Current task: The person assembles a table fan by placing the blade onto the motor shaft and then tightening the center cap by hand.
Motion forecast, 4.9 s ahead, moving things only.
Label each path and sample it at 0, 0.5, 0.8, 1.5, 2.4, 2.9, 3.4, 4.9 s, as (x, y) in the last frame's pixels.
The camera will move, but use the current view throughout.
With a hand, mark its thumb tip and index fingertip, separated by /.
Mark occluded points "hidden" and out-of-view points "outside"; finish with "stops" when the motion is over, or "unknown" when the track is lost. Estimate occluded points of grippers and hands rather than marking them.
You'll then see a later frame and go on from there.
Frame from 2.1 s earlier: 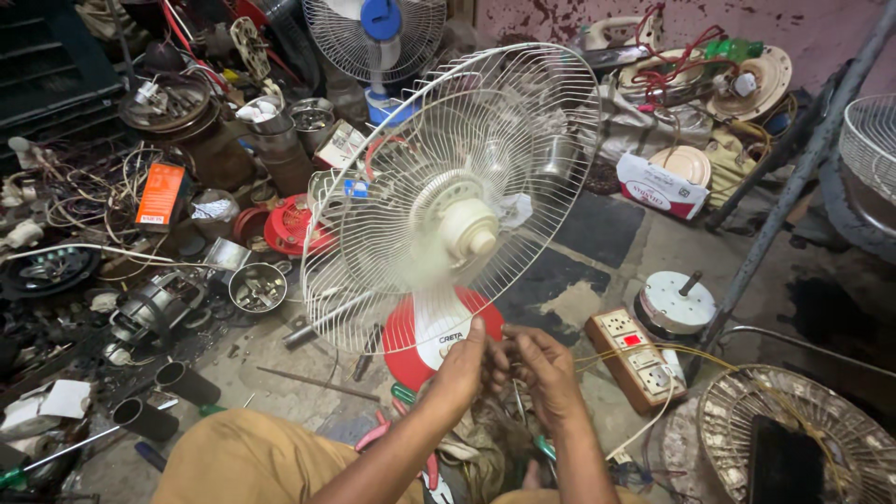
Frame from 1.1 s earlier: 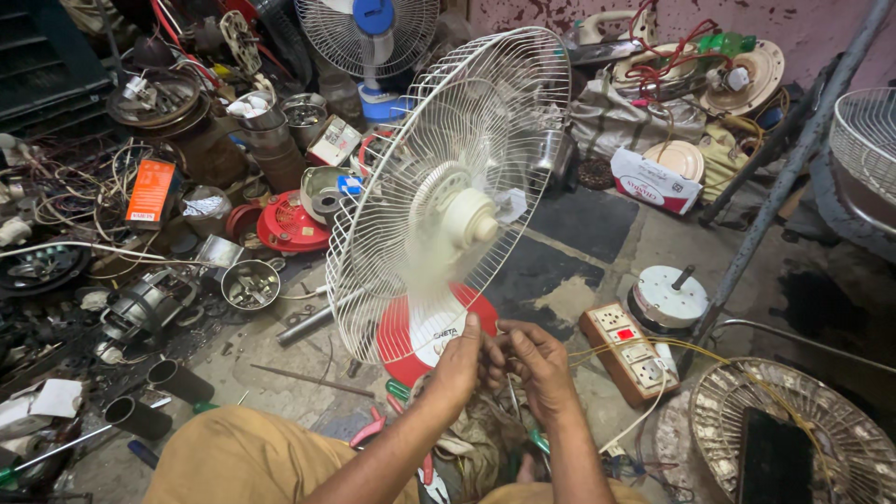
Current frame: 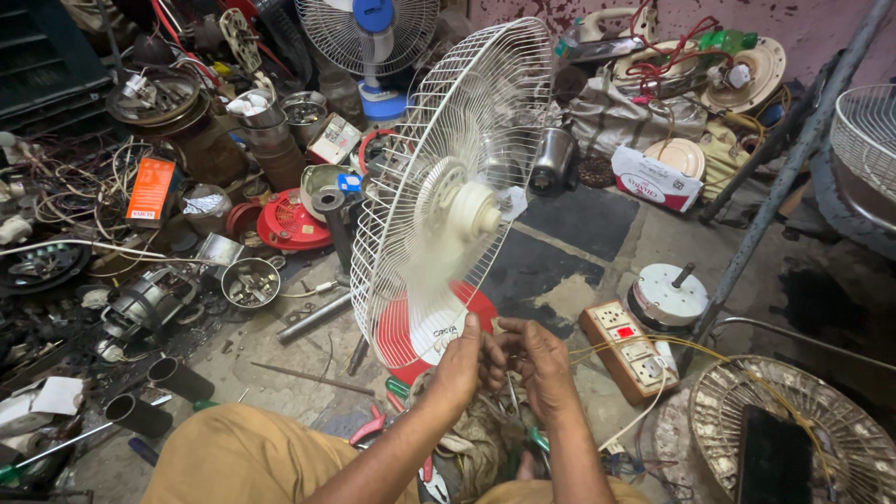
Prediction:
left hand: (466, 318)/(495, 360) (467, 317)/(494, 360) (466, 317)/(494, 358) (465, 318)/(494, 361) (460, 323)/(490, 364) (455, 324)/(485, 366) (443, 330)/(479, 371) (418, 330)/(451, 371)
right hand: (533, 328)/(503, 325) (532, 326)/(503, 324) (532, 327)/(503, 324) (531, 328)/(501, 325) (524, 331)/(501, 334) (520, 334)/(496, 334) (506, 346)/(479, 347) (486, 366)/(458, 359)

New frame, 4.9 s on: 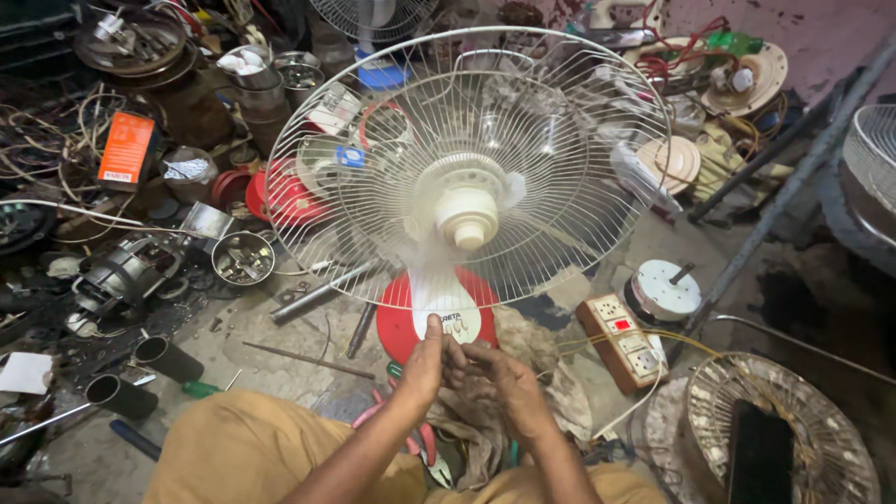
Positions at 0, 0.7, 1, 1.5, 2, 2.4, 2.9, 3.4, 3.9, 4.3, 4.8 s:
left hand: (428, 320)/(459, 362) (427, 336)/(450, 382) (429, 341)/(450, 393) (390, 332)/(415, 354) (398, 325)/(426, 350) (405, 328)/(433, 354) (460, 345)/(471, 350) (557, 363)/(571, 331) (566, 313)/(556, 329) (529, 281)/(552, 342) (528, 286)/(554, 343)
right hand: (500, 359)/(468, 351) (514, 366)/(461, 372) (508, 362)/(476, 395) (528, 354)/(479, 362) (526, 353)/(478, 363) (526, 355)/(478, 361) (549, 348)/(501, 345) (592, 300)/(543, 318) (609, 291)/(556, 318) (608, 275)/(569, 311) (594, 282)/(556, 315)

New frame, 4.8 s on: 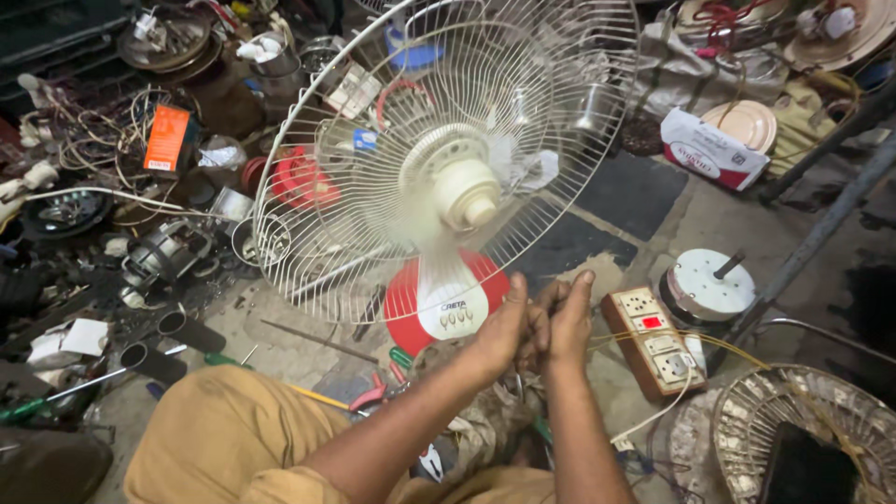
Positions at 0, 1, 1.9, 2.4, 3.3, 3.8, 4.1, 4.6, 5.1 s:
left hand: (509, 279)/(539, 344) (505, 284)/(524, 342) (501, 282)/(524, 334) (498, 283)/(522, 336) (493, 281)/(519, 333) (511, 292)/(510, 271) (490, 287)/(488, 267) (471, 285)/(469, 264) (463, 282)/(471, 240)
right hand: (592, 278)/(546, 313) (573, 279)/(531, 310) (567, 275)/(525, 303) (566, 274)/(523, 302) (550, 274)/(523, 303) (498, 232)/(522, 196) (483, 226)/(499, 193) (479, 227)/(490, 202) (505, 241)/(507, 198)

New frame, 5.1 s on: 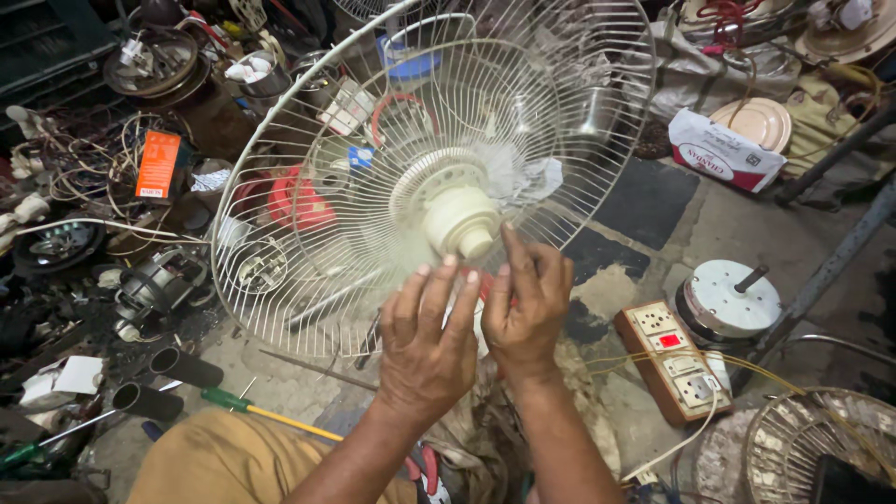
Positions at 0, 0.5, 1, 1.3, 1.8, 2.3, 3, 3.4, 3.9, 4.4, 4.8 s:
cream fan center cap: (476, 242) (468, 243) (460, 248) (456, 250) (447, 251) (440, 249) (441, 248) (441, 252) (447, 259) (453, 258) (457, 257)
left hand: (464, 315)/(470, 272) (449, 334)/(453, 268) (446, 326)/(430, 262) (443, 320)/(426, 265) (436, 318)/(420, 265) (429, 319)/(413, 265) (412, 313)/(370, 262) (404, 316)/(377, 261) (406, 314)/(387, 262) (409, 315)/(396, 261) (419, 312)/(405, 258)
right hand: (507, 268)/(508, 224) (505, 279)/(495, 234) (489, 284)/(482, 241) (480, 283)/(479, 246) (470, 288)/(470, 246) (461, 294)/(463, 249) (428, 312)/(457, 252) (429, 322)/(460, 260) (424, 320)/(464, 262) (428, 322)/(472, 264) (435, 316)/(477, 261)

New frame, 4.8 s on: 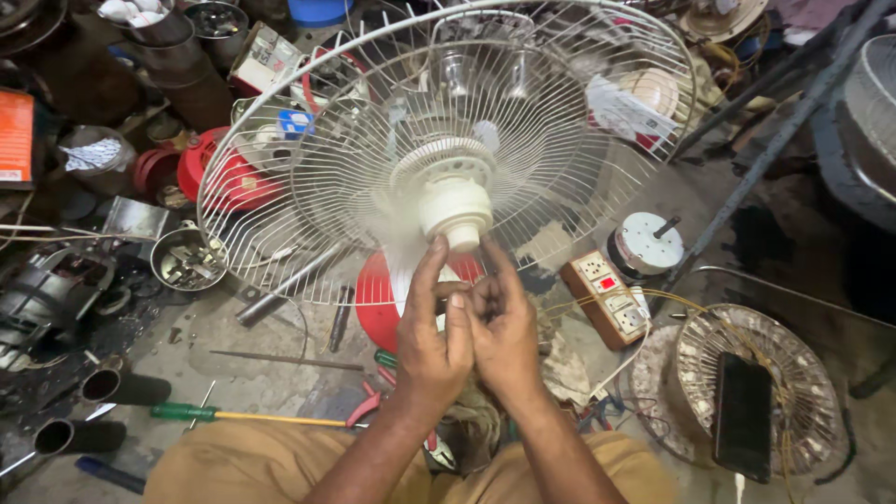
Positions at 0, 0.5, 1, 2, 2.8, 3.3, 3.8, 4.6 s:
cream fan center cap: (462, 237) (470, 236) (478, 235) (490, 220) (499, 209) (506, 201) stops
left hand: (454, 297)/(435, 247) (489, 305)/(462, 257) (520, 311)/(477, 262) (552, 290)/(517, 252) (591, 282)/(536, 243) (598, 275)/(543, 231) stops
right hand: (456, 297)/(488, 240) (475, 292)/(487, 236) (493, 288)/(493, 231) (506, 268)/(501, 214) (521, 258)/(510, 205) (524, 251)/(515, 194) stops

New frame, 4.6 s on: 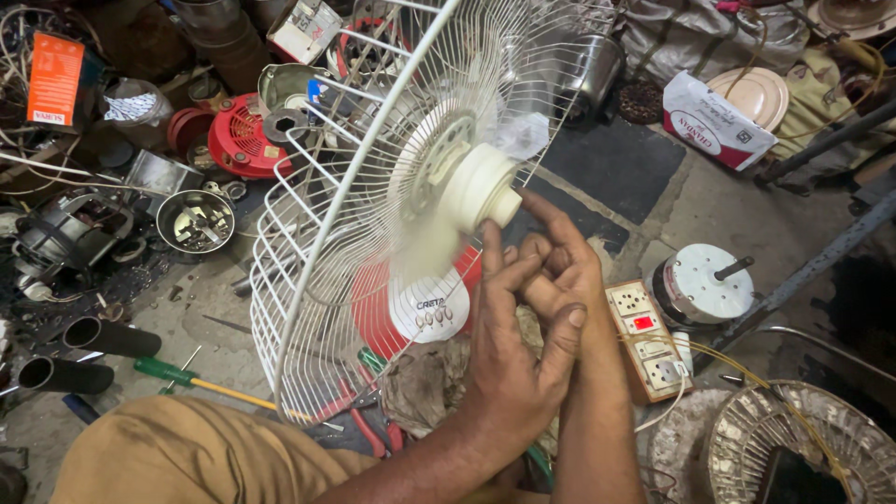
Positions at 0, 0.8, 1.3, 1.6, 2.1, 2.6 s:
cream fan center cap: (501, 206) (501, 207) (498, 210) (490, 218) (473, 225) (465, 230)
left hand: (575, 314)/(532, 260) (574, 312)/(524, 244) (572, 317)/(520, 246) (567, 323)/(511, 246) (546, 337)/(495, 265) (524, 346)/(476, 273)
right hand: (508, 270)/(520, 198) (511, 266)/(522, 197) (505, 267)/(519, 201) (507, 272)/(510, 210) (485, 289)/(498, 222) (478, 299)/(487, 230)

